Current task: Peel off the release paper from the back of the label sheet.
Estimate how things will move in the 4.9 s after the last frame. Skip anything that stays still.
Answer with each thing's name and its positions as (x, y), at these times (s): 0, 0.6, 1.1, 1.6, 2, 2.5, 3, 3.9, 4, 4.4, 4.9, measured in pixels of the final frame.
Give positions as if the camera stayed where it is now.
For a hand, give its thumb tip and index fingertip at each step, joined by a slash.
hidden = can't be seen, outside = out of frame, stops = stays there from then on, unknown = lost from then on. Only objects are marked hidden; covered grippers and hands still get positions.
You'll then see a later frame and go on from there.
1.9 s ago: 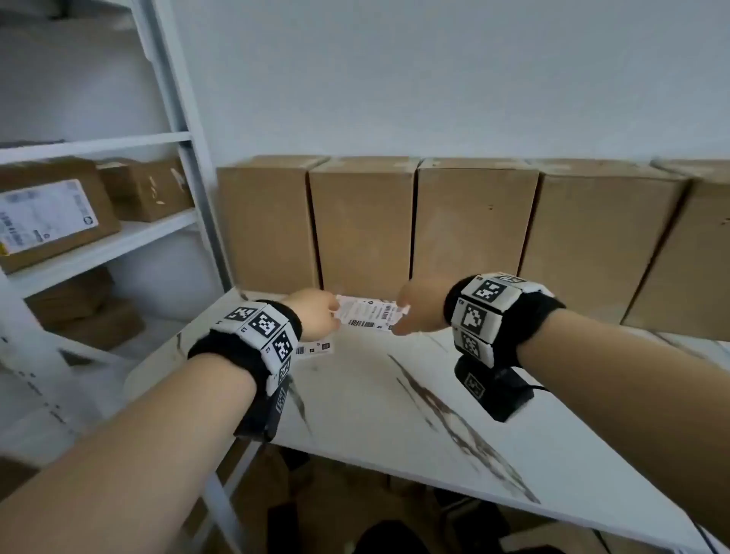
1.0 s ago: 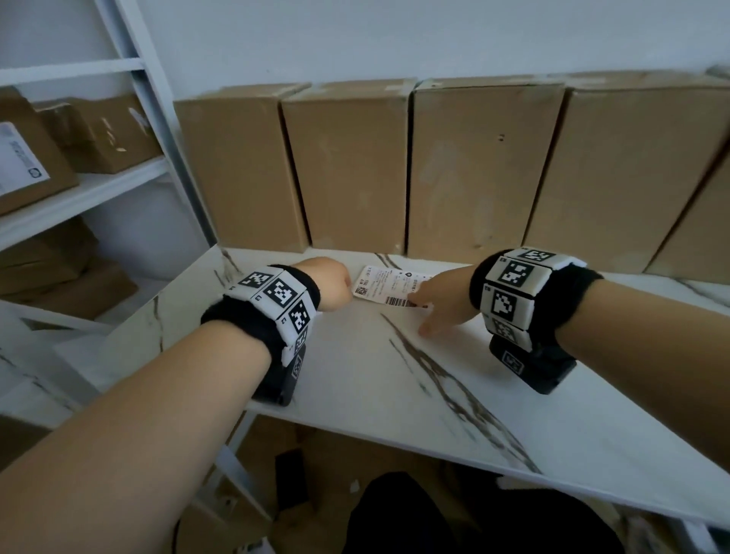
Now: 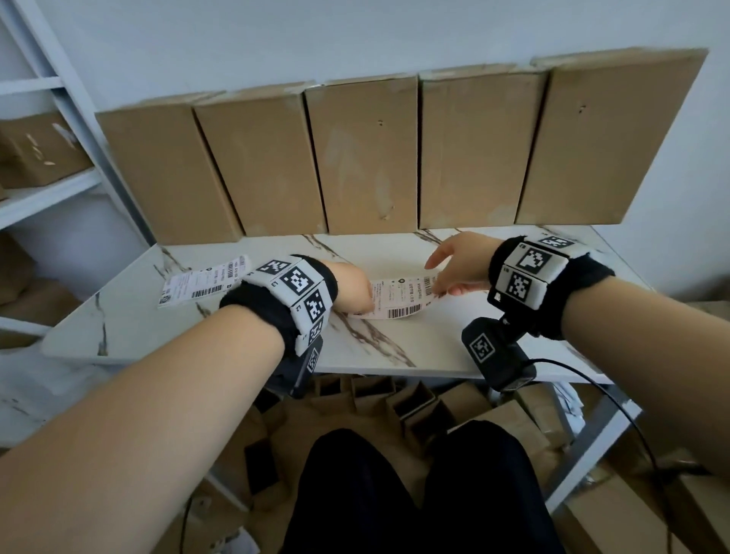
printed shipping label: (399, 297) (410, 205) (391, 198) (389, 196) (393, 186) (373, 188) (383, 186) (410, 184) (415, 184) (414, 180) (410, 173)
left hand: (371, 298)/(362, 296) (375, 222)/(379, 220) (355, 212)/(356, 210) (348, 216)/(351, 211) (353, 198)/(356, 196) (375, 173)/(381, 176) (394, 161)/(403, 167) (384, 167)/(393, 171) (383, 170)/(392, 172) (385, 170)/(381, 157) (392, 165)/(385, 147)
right hand: (435, 292)/(428, 274) (447, 215)/(437, 196) (417, 212)/(415, 196) (409, 211)/(409, 199) (415, 200)/(414, 187) (376, 180)/(378, 178) (395, 172)/(394, 171) (425, 162)/(413, 168) (426, 162)/(413, 168) (426, 160)/(414, 166) (420, 163)/(411, 166)

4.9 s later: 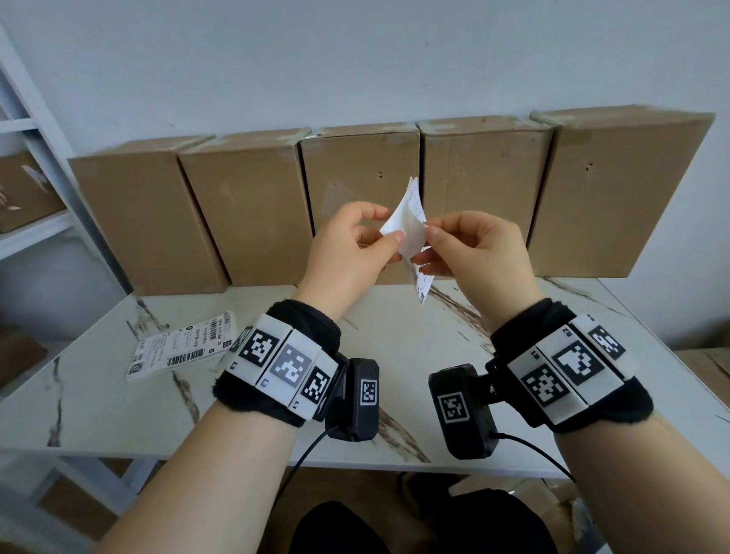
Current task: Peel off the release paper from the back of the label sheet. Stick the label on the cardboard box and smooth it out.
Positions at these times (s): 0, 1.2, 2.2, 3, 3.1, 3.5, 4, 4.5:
printed shipping label: (419, 240) (424, 221) (359, 220) (302, 245) (309, 242) (348, 214) (456, 189) (568, 168)
blank white release paper: (399, 225) (380, 218) (307, 290) (297, 325) stops
left hand: (398, 230)/(390, 210) (367, 228)/(371, 237) (281, 296)/(281, 292) (271, 254)/(280, 259) (279, 253)/(286, 251) (315, 228)/(303, 214) (411, 196)/(411, 189) (515, 175)/(514, 170)
right hand: (430, 229)/(421, 234) (438, 223)/(441, 231) (393, 238)/(388, 233) (327, 259)/(317, 269) (332, 248)/(326, 265) (377, 257)/(389, 245) (476, 208)/(479, 179) (590, 188)/(630, 124)

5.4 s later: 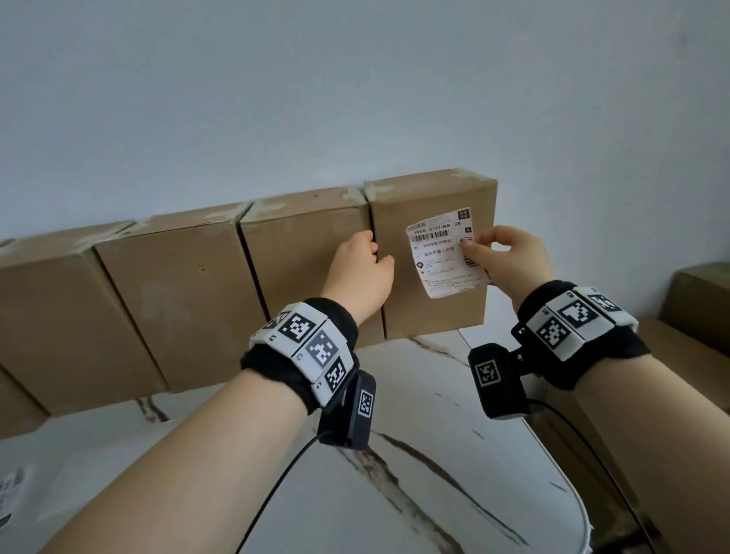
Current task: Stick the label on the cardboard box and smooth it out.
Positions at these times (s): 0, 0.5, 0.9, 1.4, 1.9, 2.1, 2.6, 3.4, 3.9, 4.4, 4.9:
printed shipping label: (446, 252) (452, 258) (481, 251) (461, 260) (396, 302) (348, 324) (258, 338) (246, 335) (243, 341) (243, 363) (251, 369)
tall brown cardboard box: (435, 257) (438, 257) (468, 256) (450, 281) (424, 321) (373, 336) (297, 358) (287, 358) (287, 356) stops
left hand: (388, 251)/(369, 226) (394, 264)/(376, 239) (417, 257)/(397, 223) (384, 273)/(371, 220) (331, 331)/(314, 254) (283, 354)/(283, 263) (261, 506)/(183, 339) (259, 527)/(171, 341) (265, 526)/(208, 345) (267, 526)/(216, 344) (269, 519)/(215, 340)
right hand: (461, 239)/(470, 247) (465, 246)/(474, 253) (493, 234)/(495, 238) (486, 246)/(490, 247) (445, 275)/(436, 279) (382, 308)/(385, 319) (292, 336)/(294, 358) (276, 317)/(279, 333) (278, 316)/(287, 327) (254, 361)/(282, 326) (270, 391)/(306, 320)

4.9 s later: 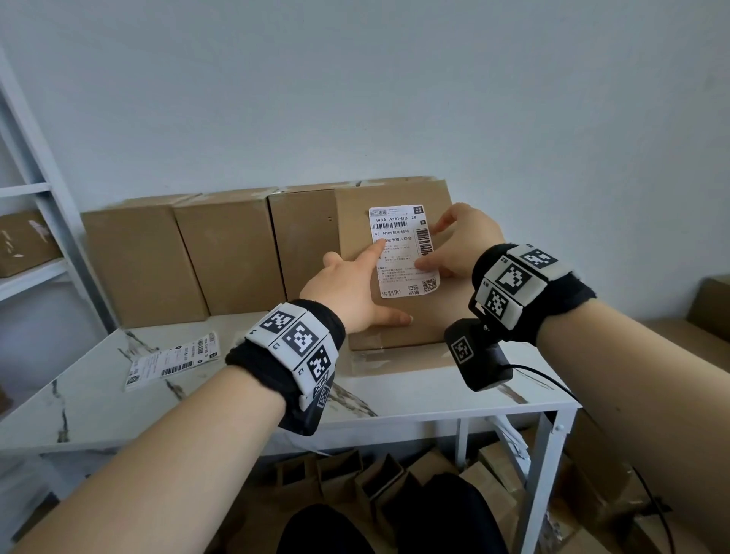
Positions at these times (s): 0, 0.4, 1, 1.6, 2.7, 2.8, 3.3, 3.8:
printed shipping label: (404, 251) (405, 252) (407, 253) (407, 256) (395, 254) (386, 253) stops
tall brown cardboard box: (401, 270) (404, 273) (411, 272) (411, 272) (399, 265) (388, 260) stops
left hand: (416, 319)/(381, 238) (416, 321)/(382, 239) (399, 290)/(362, 206) (397, 225)/(380, 190) (369, 210)/(364, 172) (366, 210)/(362, 168) (374, 223)/(362, 177) (375, 265)/(359, 168)
right hand: (412, 265)/(432, 232) (417, 218)/(433, 171) (387, 243)/(402, 182) (389, 238)/(401, 178) (401, 205)/(400, 168) (394, 211)/(396, 164) (399, 216)/(396, 163) (392, 263)/(396, 162)

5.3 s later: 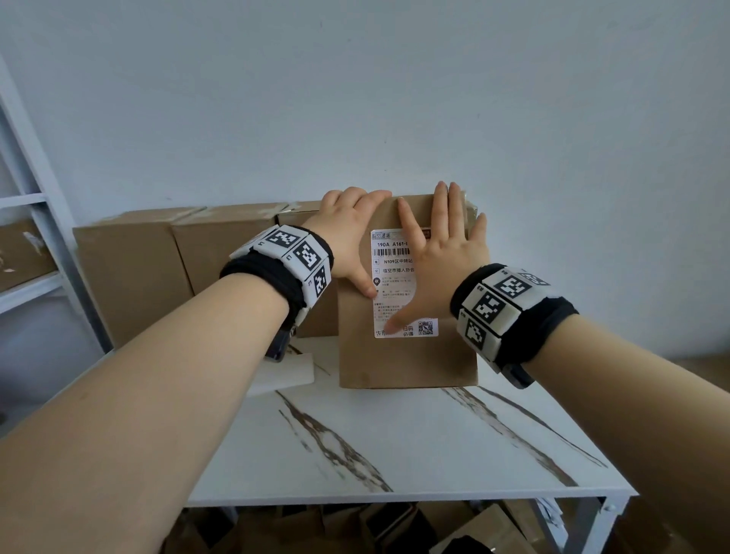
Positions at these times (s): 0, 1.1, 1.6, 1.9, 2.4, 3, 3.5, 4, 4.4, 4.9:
printed shipping label: (404, 283) (406, 286) (407, 288) (407, 287) (407, 287) (409, 291) (409, 288) (410, 293) (410, 295) (419, 306)
tall brown cardboard box: (407, 291) (408, 294) (409, 295) (409, 295) (410, 295) (411, 298) (411, 295) (411, 298) (411, 301) (420, 311)
left hand: (376, 295)/(382, 192) (388, 254)/(386, 196) (377, 226)/(386, 191) (394, 242)/(388, 196) (392, 265)/(387, 191) (392, 306)/(384, 198) (392, 302)/(385, 196) (398, 257)/(387, 199) (393, 225)/(385, 199) (404, 258)/(397, 210)
right hand: (376, 328)/(408, 194) (402, 237)/(425, 194) (422, 224)/(424, 193) (400, 231)/(425, 199) (415, 248)/(426, 191) (427, 332)/(433, 184) (423, 343)/(419, 196) (403, 250)/(442, 203) (422, 226)/(444, 202) (449, 232)/(466, 205)

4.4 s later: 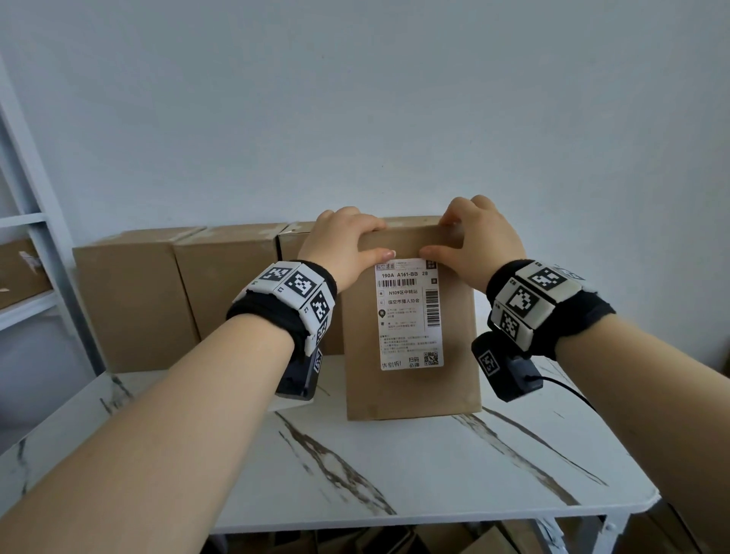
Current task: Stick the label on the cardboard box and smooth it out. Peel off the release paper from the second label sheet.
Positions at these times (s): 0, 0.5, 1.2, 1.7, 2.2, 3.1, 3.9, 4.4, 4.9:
printed shipping label: (409, 314) (420, 326) (557, 342) (564, 326) (524, 294) (513, 290) stops
blank white release paper: (293, 401) (293, 401) (293, 401) (293, 401) (293, 401) (293, 401) (293, 401) (293, 401) (272, 383)
tall brown cardboard box: (411, 320) (418, 330) (547, 328) (556, 313) (519, 286) (503, 290) stops
left hand: (393, 247)/(385, 222) (405, 279)/(398, 233) (541, 280)/(541, 251) (515, 248)/(497, 224) (455, 245)/(454, 216) (450, 248)/(455, 217) (292, 295)/(294, 300) (218, 388)/(221, 390) (231, 401)/(231, 406)
right hand: (421, 248)/(442, 225) (448, 254)/(463, 229) (576, 280)/(593, 247) (547, 278)/(554, 241) (508, 254)/(513, 228) (506, 250)/(508, 208) (334, 315)/(341, 304) (274, 373)/(296, 363) (291, 381)/(294, 373)

